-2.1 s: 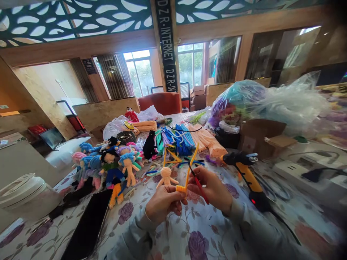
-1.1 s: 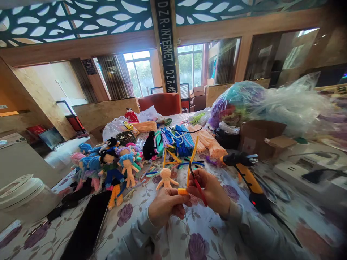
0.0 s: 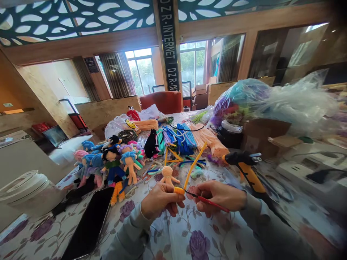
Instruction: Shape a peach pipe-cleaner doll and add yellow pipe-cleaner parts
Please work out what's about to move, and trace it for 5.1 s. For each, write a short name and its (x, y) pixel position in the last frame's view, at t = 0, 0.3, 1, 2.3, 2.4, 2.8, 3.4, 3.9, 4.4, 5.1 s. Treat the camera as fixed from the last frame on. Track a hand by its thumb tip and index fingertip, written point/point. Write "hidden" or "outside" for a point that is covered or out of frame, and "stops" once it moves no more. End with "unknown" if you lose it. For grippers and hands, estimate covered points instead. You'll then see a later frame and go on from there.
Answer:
red-handled scissors: (205, 200) (204, 200) (206, 202) (196, 185) (196, 184) (197, 181) (194, 191) (193, 191) (199, 185) (200, 183)
long yellow pipe cleaner: (193, 165) (196, 166) (194, 170) (189, 183) (196, 185) (193, 185) (200, 174) (199, 172) (192, 168) (193, 163)
bunch of short yellow pipe-cleaner pieces: (179, 191) (181, 192) (182, 195) (171, 180) (171, 179) (172, 182) (180, 190) (180, 192) (179, 188) (182, 188)
right hand: (195, 210)/(198, 205) (194, 210)/(198, 206) (195, 210)/(202, 207) (197, 186)/(189, 181) (197, 187)/(189, 181) (201, 183)/(192, 178) (196, 187)/(189, 186) (196, 187)/(187, 187) (188, 187)/(191, 179) (188, 188)/(191, 178)

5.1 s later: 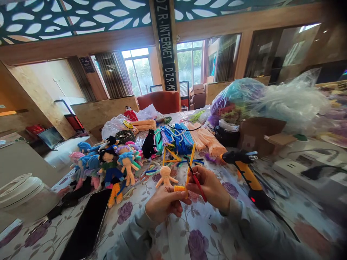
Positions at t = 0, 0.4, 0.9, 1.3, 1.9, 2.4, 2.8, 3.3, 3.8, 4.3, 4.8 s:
red-handled scissors: (197, 183) (196, 183) (204, 187) (201, 200) (202, 200) (204, 203) (206, 205) (202, 179) (197, 176) (198, 178) (197, 179)
long yellow pipe cleaner: (191, 163) (190, 163) (182, 162) (193, 168) (194, 170) (195, 175) (197, 179) (193, 176) (193, 178) (197, 183) (204, 180)
bunch of short yellow pipe-cleaner pieces: (179, 188) (180, 189) (171, 185) (177, 190) (178, 192) (180, 195) (182, 197) (175, 188) stops
left hand: (189, 192)/(189, 197) (190, 195)/(189, 199) (181, 189)/(179, 195) (186, 196)/(185, 203) (186, 199)/(185, 206) (187, 203)/(187, 209) (188, 205)/(189, 212) (184, 194)/(182, 199) (183, 192)/(181, 195) stops
right hand: (185, 188)/(189, 178) (184, 189)/(189, 179) (192, 190)/(197, 193) (192, 209)/(199, 205) (192, 210)/(198, 206) (194, 211)/(203, 209) (197, 212)/(206, 213) (197, 185)/(197, 181) (200, 179)/(194, 174) (199, 179)/(195, 175) (201, 181)/(195, 178)

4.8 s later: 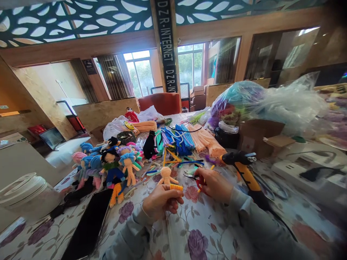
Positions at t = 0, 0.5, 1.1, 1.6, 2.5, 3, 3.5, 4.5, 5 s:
red-handled scissors: (197, 180) (197, 181) (196, 199) (195, 201) (199, 182) (198, 181) (198, 181) (204, 201) (204, 200)
long yellow pipe cleaner: (204, 181) (199, 187) (192, 191) (193, 190) (188, 169) (189, 167) (188, 168) (193, 174) (196, 176)
bunch of short yellow pipe-cleaner pieces: (176, 187) (176, 188) (180, 191) (181, 194) (180, 190) (183, 189) (182, 189) (180, 193) (181, 194)
left hand: (184, 192)/(182, 194) (185, 192)/(182, 196) (188, 196)/(186, 201) (190, 202)/(189, 206) (191, 194)/(190, 200) (191, 194)/(192, 198) (192, 195)/(191, 198) (189, 201)/(185, 206) (188, 202)/(185, 206)
right hand: (201, 182)/(196, 179) (201, 184)/(195, 180) (199, 196)/(188, 195) (198, 197)/(186, 195) (186, 189)/(190, 179) (187, 186)/(191, 178) (185, 187)/(189, 178) (194, 209)/(201, 208) (194, 208)/(201, 209)

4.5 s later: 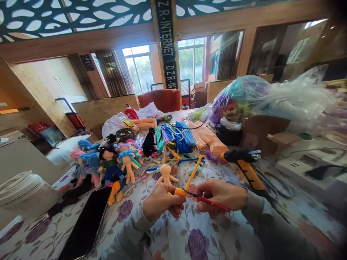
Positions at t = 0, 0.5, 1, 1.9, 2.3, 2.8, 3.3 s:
red-handled scissors: (205, 200) (205, 199) (207, 201) (212, 175) (211, 180) (208, 178) (211, 184)
bunch of short yellow pipe-cleaner pieces: (180, 192) (181, 193) (183, 194) (181, 192) (181, 190) (185, 174) (194, 172)
left hand: (189, 200)/(185, 205) (188, 201)/(185, 205) (190, 202)/(188, 208) (188, 199)/(185, 203) (190, 197)/(185, 200) (190, 182)/(187, 183) (190, 155)/(186, 166)
right hand: (194, 208)/(201, 207) (195, 208)/(202, 208) (195, 208)/(204, 210) (205, 176)/(214, 176) (213, 178)/(211, 170) (205, 173)/(196, 173) (208, 161)/(204, 166)

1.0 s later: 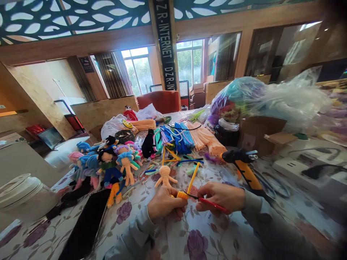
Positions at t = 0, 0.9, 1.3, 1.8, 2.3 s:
red-handled scissors: (206, 201) (210, 176) (210, 180) (207, 178) (209, 184)
bunch of short yellow pipe-cleaner pieces: (182, 195) (180, 193) (179, 191) (184, 175) (193, 173)
left hand: (189, 203)/(187, 209) (187, 200)/(184, 204) (189, 197)/(184, 201) (188, 183)/(186, 184) (188, 156)/(185, 167)
right hand: (194, 209)/(202, 211) (204, 177)/(213, 177) (212, 179)/(209, 171) (204, 174)/(195, 174) (207, 162)/(203, 167)

